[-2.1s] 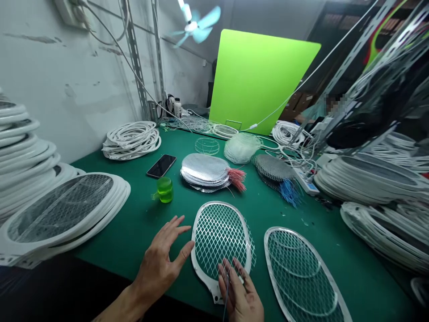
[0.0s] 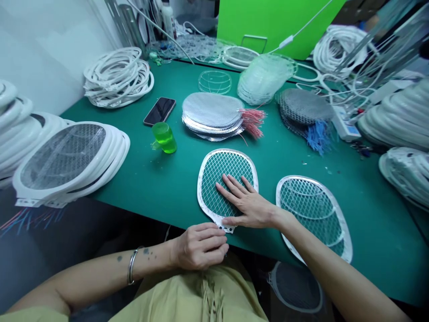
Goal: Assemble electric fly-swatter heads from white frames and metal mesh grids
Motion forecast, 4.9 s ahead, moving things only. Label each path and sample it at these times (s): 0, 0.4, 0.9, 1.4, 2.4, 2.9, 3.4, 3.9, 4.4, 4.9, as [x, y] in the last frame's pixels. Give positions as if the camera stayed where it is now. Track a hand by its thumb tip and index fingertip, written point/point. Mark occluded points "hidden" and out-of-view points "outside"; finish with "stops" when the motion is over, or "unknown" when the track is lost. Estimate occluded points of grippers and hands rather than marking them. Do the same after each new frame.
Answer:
translucent ribbed plastic spacer: [215, 81] [215, 81] [215, 81] [215, 81] [211, 78] [220, 75] [230, 185] [229, 186] stops
right hand: [223, 223]/[217, 184] [224, 222]/[217, 184] [225, 222]/[217, 184] [224, 224]/[217, 185] [213, 73]/[216, 77] [233, 94]/[240, 98] [243, 214]/[244, 222] [241, 209]/[241, 216] [237, 209]/[238, 215] [238, 150]/[244, 155]

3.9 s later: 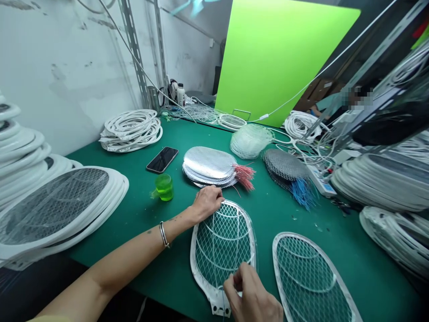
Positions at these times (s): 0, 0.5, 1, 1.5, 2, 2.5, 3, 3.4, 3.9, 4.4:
left hand: [223, 198]/[221, 200] [220, 198]/[220, 200] [220, 198]/[220, 199] [218, 199]/[222, 202] [212, 303]/[215, 296] [206, 288]/[215, 296] [207, 307]/[220, 294] [203, 304]/[219, 300] [221, 205]/[224, 202] [216, 167]/[215, 158]
right hand: [237, 276]/[238, 286] [233, 275]/[233, 285] [232, 203]/[238, 209] [227, 202]/[233, 205] outside/[234, 319] outside/[219, 318] outside/[222, 300] [233, 317]/[219, 296] [250, 320]/[238, 312] [231, 165]/[236, 162]

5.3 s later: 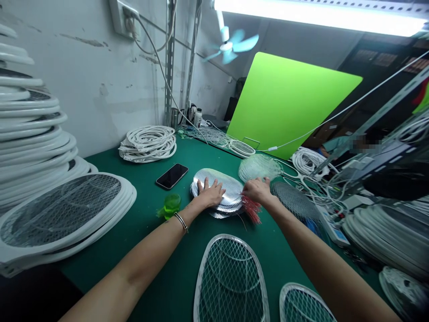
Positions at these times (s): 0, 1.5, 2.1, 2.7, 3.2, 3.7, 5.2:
fine silver mesh grid with red wire: [219, 186] [219, 183] [218, 185] [239, 178] [239, 310] [238, 302] [238, 294]
left hand: [225, 189]/[221, 183] [239, 197]/[233, 187] [237, 197]/[231, 189] [238, 198]/[250, 195] outside [207, 296]/[233, 285] [230, 262]/[234, 238]
right hand: [242, 192]/[247, 189] [244, 182]/[250, 186] [243, 188]/[250, 191] [267, 189]/[250, 195] outside outside outside/[232, 279]

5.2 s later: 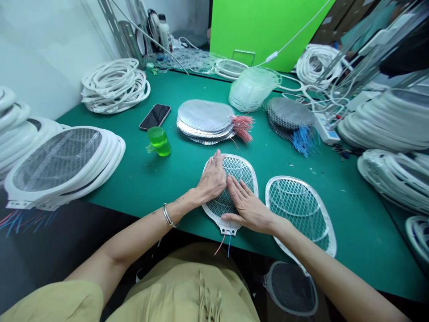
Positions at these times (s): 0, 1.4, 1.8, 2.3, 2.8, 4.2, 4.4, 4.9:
white swatter frame half with mesh: [299, 215] [299, 215] [299, 215] [301, 222] [248, 199] [231, 191] stops
left hand: [223, 171]/[225, 155] [228, 253]/[235, 256] [223, 202]/[224, 182] [225, 203]/[224, 182] [224, 180]/[227, 176] [205, 172]/[202, 178] stops
right hand: [222, 217]/[224, 181] [224, 230]/[216, 189] [244, 212]/[243, 175] [322, 230]/[339, 229] [233, 248]/[240, 218] [259, 194]/[260, 194] [260, 194]/[260, 193] [258, 193]/[261, 190]

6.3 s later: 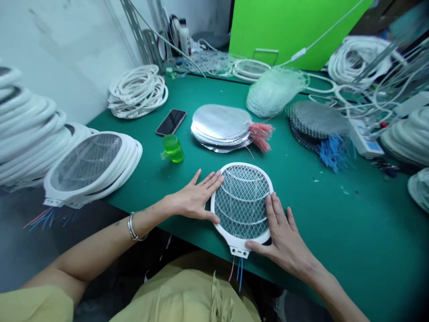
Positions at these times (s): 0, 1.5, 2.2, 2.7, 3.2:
small green bottle: [174, 148] [215, 171] [276, 164] [268, 176] [271, 235]
left hand: [221, 224]/[227, 178] [227, 183]/[226, 156] [279, 176]/[295, 151] [289, 195]/[285, 155] [286, 264]/[308, 235]
right hand: [246, 241]/[268, 198] [243, 244]/[267, 197] [244, 246]/[267, 198] [267, 223]/[271, 193] [274, 215]/[271, 191]

